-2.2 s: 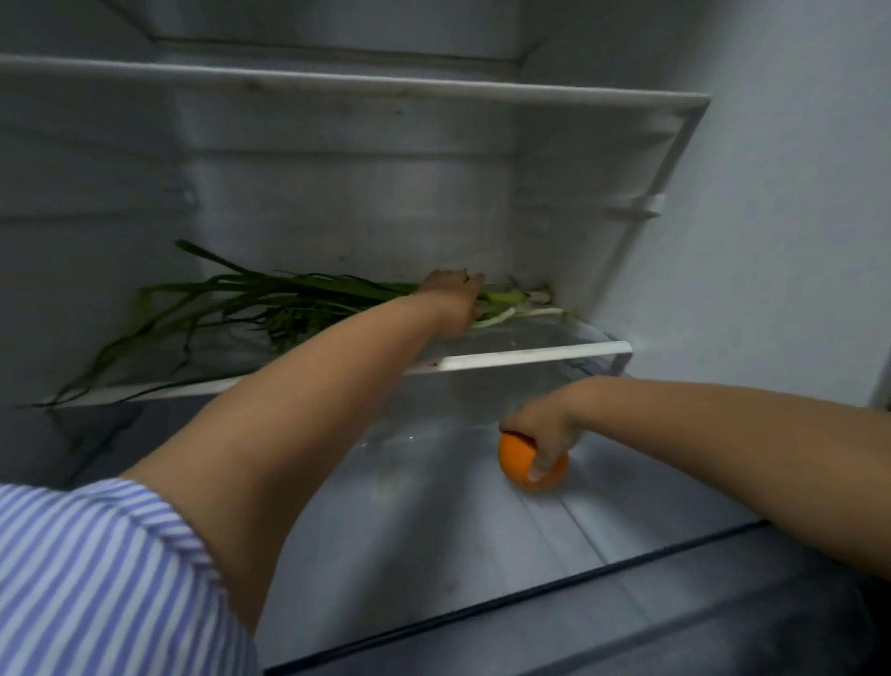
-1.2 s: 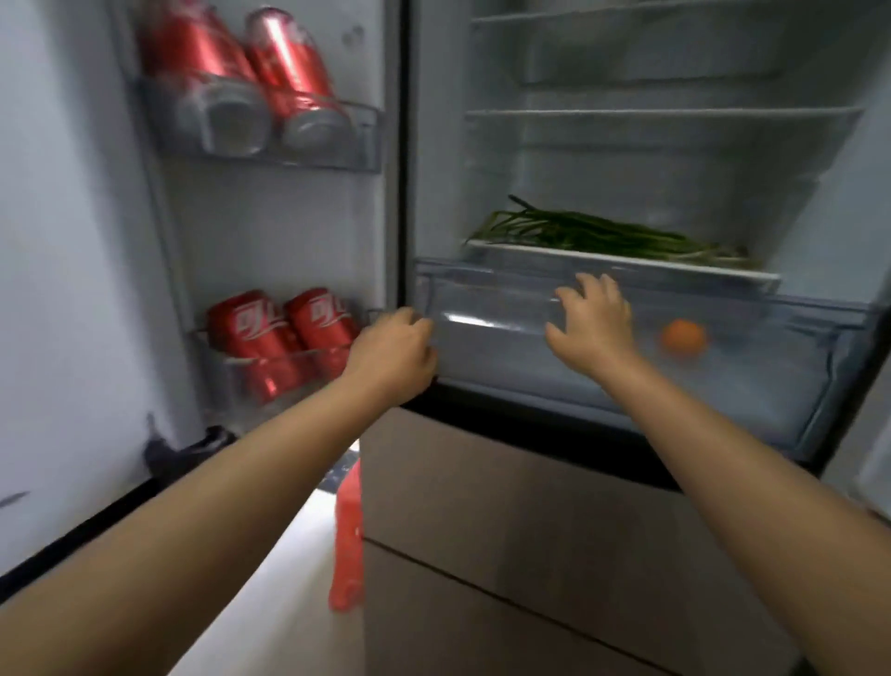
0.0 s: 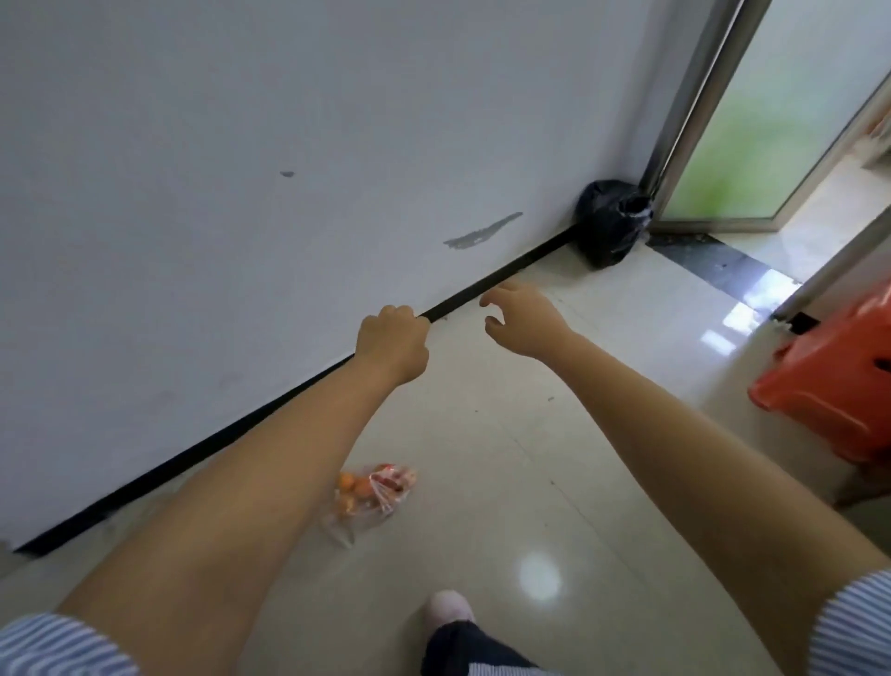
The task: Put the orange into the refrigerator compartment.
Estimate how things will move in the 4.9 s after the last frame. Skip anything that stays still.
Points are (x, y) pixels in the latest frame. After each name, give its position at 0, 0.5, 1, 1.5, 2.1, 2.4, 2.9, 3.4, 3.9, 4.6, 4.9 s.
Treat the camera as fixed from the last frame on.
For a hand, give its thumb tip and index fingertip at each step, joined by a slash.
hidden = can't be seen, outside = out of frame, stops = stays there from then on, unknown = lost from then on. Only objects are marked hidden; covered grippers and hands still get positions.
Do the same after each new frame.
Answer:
orange: hidden (387, 505) (387, 505) (387, 505) (387, 505) (387, 505) (387, 505) (382, 508) (381, 519) (381, 517) (505, 527)
orange: hidden (339, 509) (339, 509) (339, 509) (339, 509) (339, 509) (339, 509) (331, 516) (331, 525) (352, 473) (451, 451)
clear plastic bag with red print: (368, 499) (368, 499) (368, 499) (368, 499) (340, 489) (339, 486) (319, 480) (313, 481) (313, 491) stops
left hand: (414, 331)/(417, 323) (293, 339)/(306, 337) (296, 482)/(306, 479) (348, 524)/(353, 514) (338, 495)/(342, 486) (348, 497)/(353, 501) (339, 491)/(343, 490) (338, 514)/(343, 497) (325, 532)/(333, 520) (347, 490)/(371, 459) (438, 479)/(485, 424)
right hand: (489, 313)/(482, 298) (354, 364)/(364, 357) (358, 493)/(359, 483) (382, 527)/(378, 511) (367, 508)/(374, 514) (369, 493)/(375, 497) (368, 498)/(367, 498) (367, 504)/(382, 488) (360, 524)/(379, 497) (340, 510)/(384, 503) (432, 511)/(507, 502)

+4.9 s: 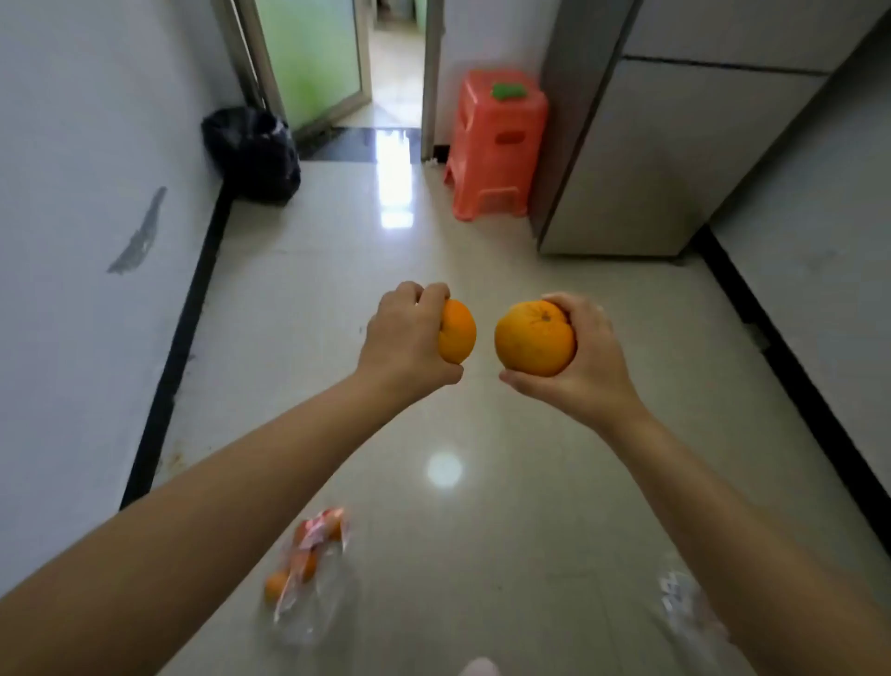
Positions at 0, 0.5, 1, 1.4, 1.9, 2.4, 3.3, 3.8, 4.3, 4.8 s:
orange: (535, 339) outside outside outside outside outside outside outside hidden hidden
orange: (451, 330) outside outside outside outside outside outside outside hidden hidden
left hand: (462, 365)/(446, 288) outside outside outside outside outside outside outside outside (524, 181)/(476, 167)
right hand: (499, 378)/(536, 305) outside outside outside outside outside outside outside outside (560, 91)/(512, 79)

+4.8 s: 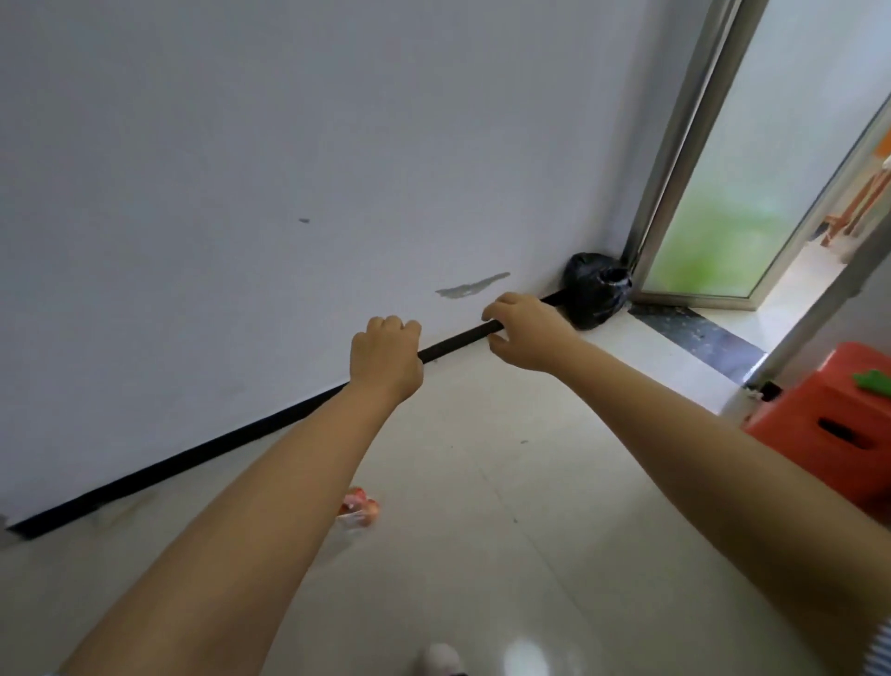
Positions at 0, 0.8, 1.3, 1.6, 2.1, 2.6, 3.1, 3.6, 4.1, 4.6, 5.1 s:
orange: hidden (310, 492) (310, 492) (310, 492) (311, 485) (314, 490) (315, 516) (328, 528) (311, 527) (317, 526) (333, 488)
orange: hidden (334, 508) (334, 508) (334, 508) (330, 509) (335, 515) (343, 527) (356, 551) (344, 547) (346, 542) (347, 511)
clear plastic bag with red print: (351, 518) (351, 518) (351, 518) (332, 528) (333, 506) (332, 504) (321, 497) stops
left hand: (403, 349)/(407, 330) (267, 352)/(280, 351) (272, 499)/(278, 505) (310, 520)/(314, 522) (313, 489)/(320, 478) (308, 491)/(327, 481) (313, 511)/(317, 517) (324, 537)/(344, 520) (306, 536)/(319, 520) (312, 531)/(327, 518) (323, 493)/(351, 474)
right hand: (489, 332)/(482, 310) (315, 370)/(326, 368) (306, 514)/(310, 504) (327, 518)/(329, 513) (319, 509)/(331, 493) (321, 519)/(336, 498) (330, 529)/(344, 507) (335, 561)/(355, 538) (329, 548)/(348, 529) (329, 542)/(350, 528) (320, 502)/(355, 493)

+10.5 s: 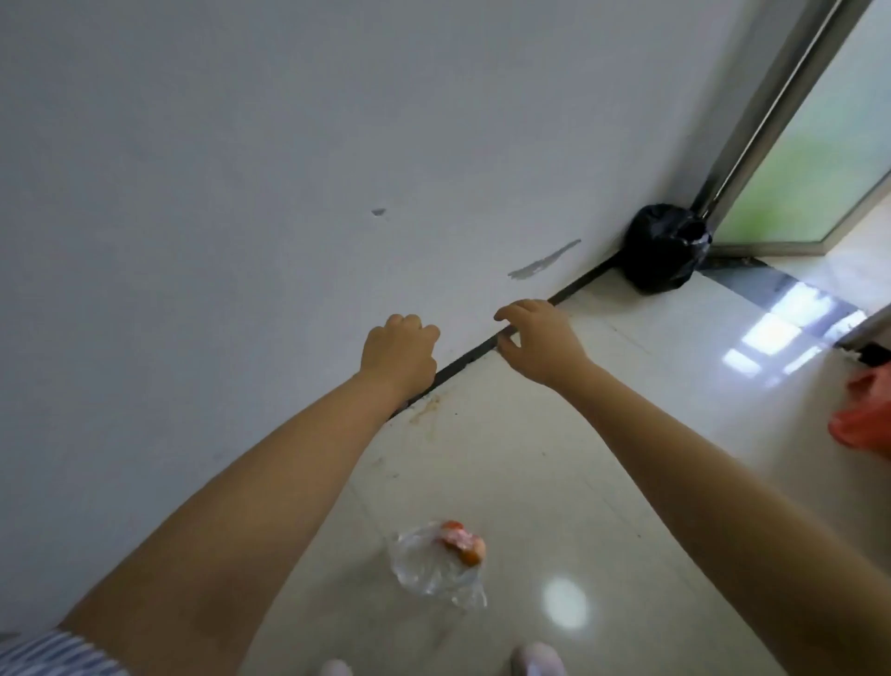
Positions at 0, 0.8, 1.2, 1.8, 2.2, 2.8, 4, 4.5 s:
orange: (454, 535) (454, 535) (449, 538) (456, 555) (492, 576) outside hidden hidden
orange: (472, 549) (472, 549) (465, 552) (476, 574) (521, 615) hidden hidden hidden
left hand: (418, 344)/(423, 329) (423, 561)/(426, 561) (439, 536)/(441, 525) (452, 568)/(465, 540) (486, 589)/(502, 555) outside unknown
right hand: (499, 331)/(495, 313) (454, 560)/(454, 550) (456, 559)/(471, 542) (464, 582)/(484, 556) (503, 629)/(532, 594) unknown

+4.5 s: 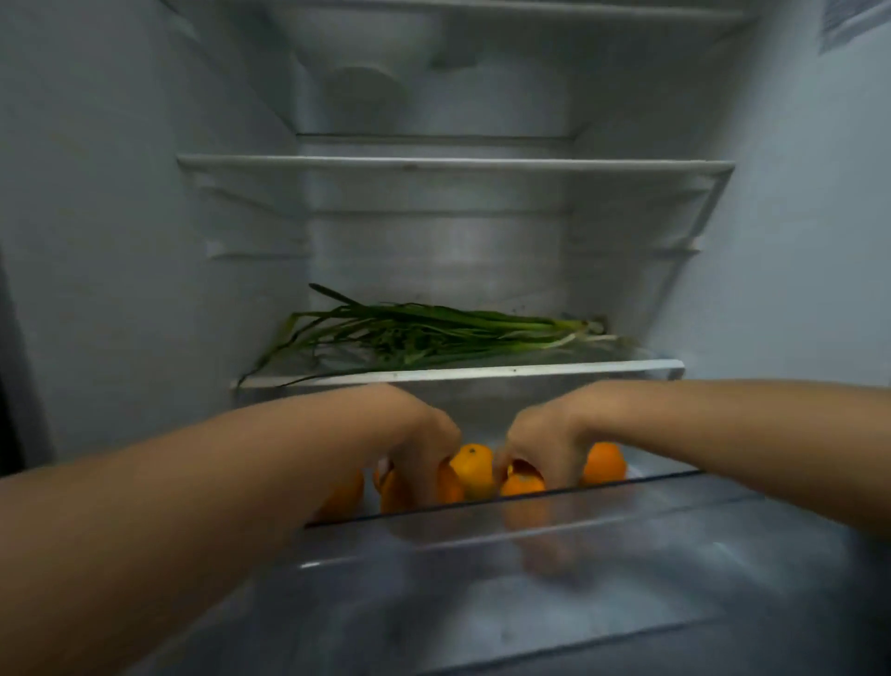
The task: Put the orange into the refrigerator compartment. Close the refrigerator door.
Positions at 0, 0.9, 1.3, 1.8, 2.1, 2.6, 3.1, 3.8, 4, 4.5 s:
orange: (420, 488) (434, 441) (434, 441) (434, 441) (434, 441) (434, 441) hidden hidden hidden hidden
orange: (528, 498) (537, 529) (537, 529) (537, 529) (537, 529) (537, 529) hidden hidden hidden hidden
clear plastic refrigerator drawer: (501, 578) (501, 578) (538, 604) (499, 495) (467, 452) (509, 479) stops
left refrigerator door: outside outside outside outside outside outside outside outside outside (114, 377)
left hand: (429, 518)/(419, 482) (459, 370)/(437, 369) (504, 603)/(426, 489) (458, 443)/(404, 389) (450, 414)/(407, 372) (418, 478)/(390, 408) unknown
right hand: (528, 507)/(491, 480) (510, 364)/(500, 354) (660, 567)/(662, 462) (551, 426)/(574, 378) (515, 400)/(540, 369) (554, 456)/(554, 405) unknown

